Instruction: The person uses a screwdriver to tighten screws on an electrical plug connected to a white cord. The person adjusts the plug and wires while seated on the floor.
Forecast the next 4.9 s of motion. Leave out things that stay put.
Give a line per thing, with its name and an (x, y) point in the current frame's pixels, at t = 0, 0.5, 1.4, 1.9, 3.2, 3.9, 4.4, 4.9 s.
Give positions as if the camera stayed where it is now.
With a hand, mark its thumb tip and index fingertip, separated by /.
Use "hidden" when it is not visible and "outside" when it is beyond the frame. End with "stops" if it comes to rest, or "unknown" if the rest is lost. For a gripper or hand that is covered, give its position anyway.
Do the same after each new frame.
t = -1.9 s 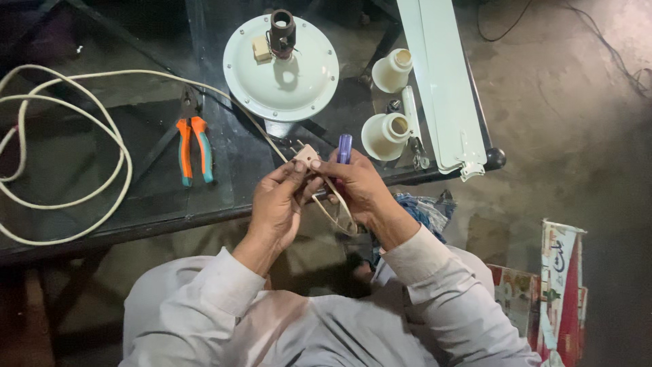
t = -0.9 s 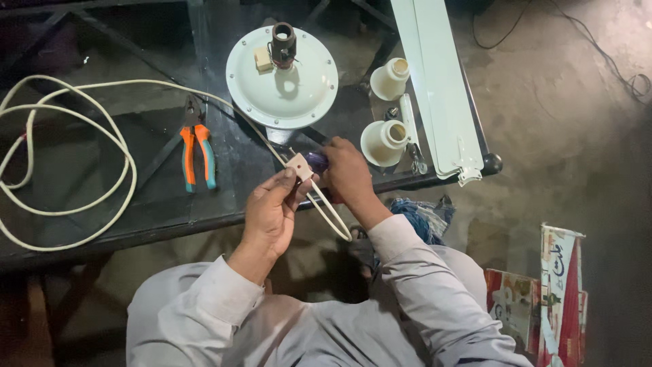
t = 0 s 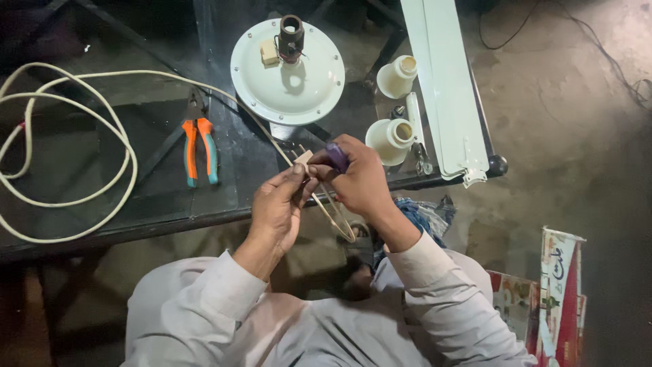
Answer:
beige two-pin plug: (304, 161) (308, 162) (312, 166) (310, 164) (322, 196) (318, 190) (312, 149) (311, 129)
purple-handled screwdriver: (337, 158) (347, 147) (360, 146) (352, 155) (363, 201) (358, 197) (347, 160) (345, 143)
left hand: (297, 169)/(307, 164) (302, 170)/(309, 166) (301, 168)/(312, 164) (300, 165)/(310, 164) (310, 197)/(313, 194) (307, 186)/(310, 183) (304, 145)/(294, 134) (308, 135)/(304, 123)
right hand: (313, 168)/(319, 162) (317, 165)/(324, 161) (332, 156)/(327, 154) (323, 168)/(315, 162) (338, 198)/(325, 202) (330, 195)/(319, 194) (323, 153)/(312, 153) (320, 133)/(311, 132)

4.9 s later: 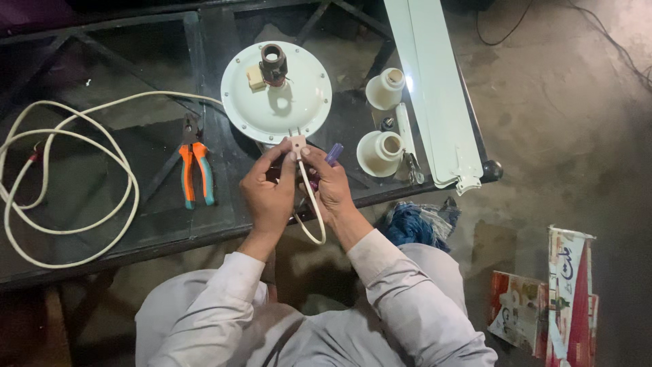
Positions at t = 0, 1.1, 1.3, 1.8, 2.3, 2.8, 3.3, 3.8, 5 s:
beige two-pin plug: (296, 146) (292, 148) (292, 153) (292, 159) (291, 160) (287, 156) (294, 158) (297, 158) (289, 157)
purple-handled screwdriver: (332, 157) (302, 182) (298, 189) (364, 138) (371, 140) (306, 197) (320, 164) (311, 171) (305, 170)
screwdriver shaft with red collar: hidden hidden hidden (349, 168) (343, 138) (298, 168) (347, 149) (333, 162) (360, 144)
left hand: (292, 154)/(288, 142) (286, 155)/(291, 149) (282, 156)/(293, 152) (283, 161)/(294, 157) (281, 160)/(295, 157) (278, 157)/(293, 153) (283, 160)/(296, 155) (287, 161)/(300, 156) (277, 160)/(292, 157)
right hand: (307, 149)/(298, 147) (295, 170)/(298, 153) (298, 188)/(296, 155) (357, 146)/(355, 118) (371, 136)/(373, 132) (307, 187)/(306, 164) (333, 166)/(335, 144) (327, 166)/(330, 156) (367, 146)/(366, 138)

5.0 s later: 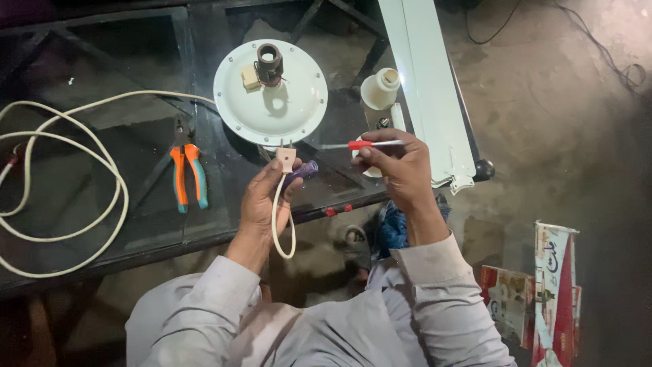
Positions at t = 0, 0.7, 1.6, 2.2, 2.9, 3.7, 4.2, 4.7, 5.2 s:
purple-handled screwdriver: (303, 171) (305, 173) (302, 170) (362, 144) (347, 165) (318, 166) (322, 167) (308, 169) (309, 171)
screwdriver shaft with red collar: (359, 145) (341, 153) (320, 159) (348, 127) (314, 161) (300, 162) (301, 162) hidden hidden
right hand: (366, 146)/(365, 139) (354, 140)/(344, 144) (315, 167)/(309, 155) (352, 143)/(357, 110) (338, 173)/(352, 141) (324, 171)/(320, 142) (311, 171)/(324, 135) (307, 178)/(310, 149) (312, 174)/(311, 148)

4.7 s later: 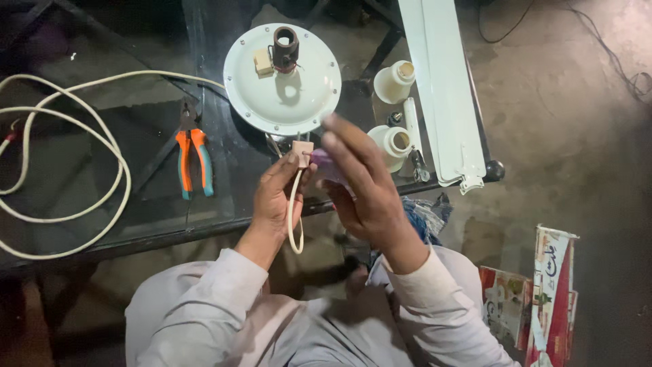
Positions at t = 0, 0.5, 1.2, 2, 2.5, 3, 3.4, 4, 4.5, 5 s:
purple-handled screwdriver: (328, 163) (327, 166) (343, 165) (336, 164) (340, 162) (354, 163) (348, 162) (347, 167) (338, 164) (344, 164)
right hand: (324, 172)/(334, 143) (328, 168)/(333, 141) (331, 177)/(354, 142) (335, 176)/(346, 141) (337, 167)/(351, 133) (335, 165)/(362, 130) (331, 169)/(354, 134) (332, 180)/(358, 137) (336, 172)/(355, 133) (344, 168)/(354, 136)

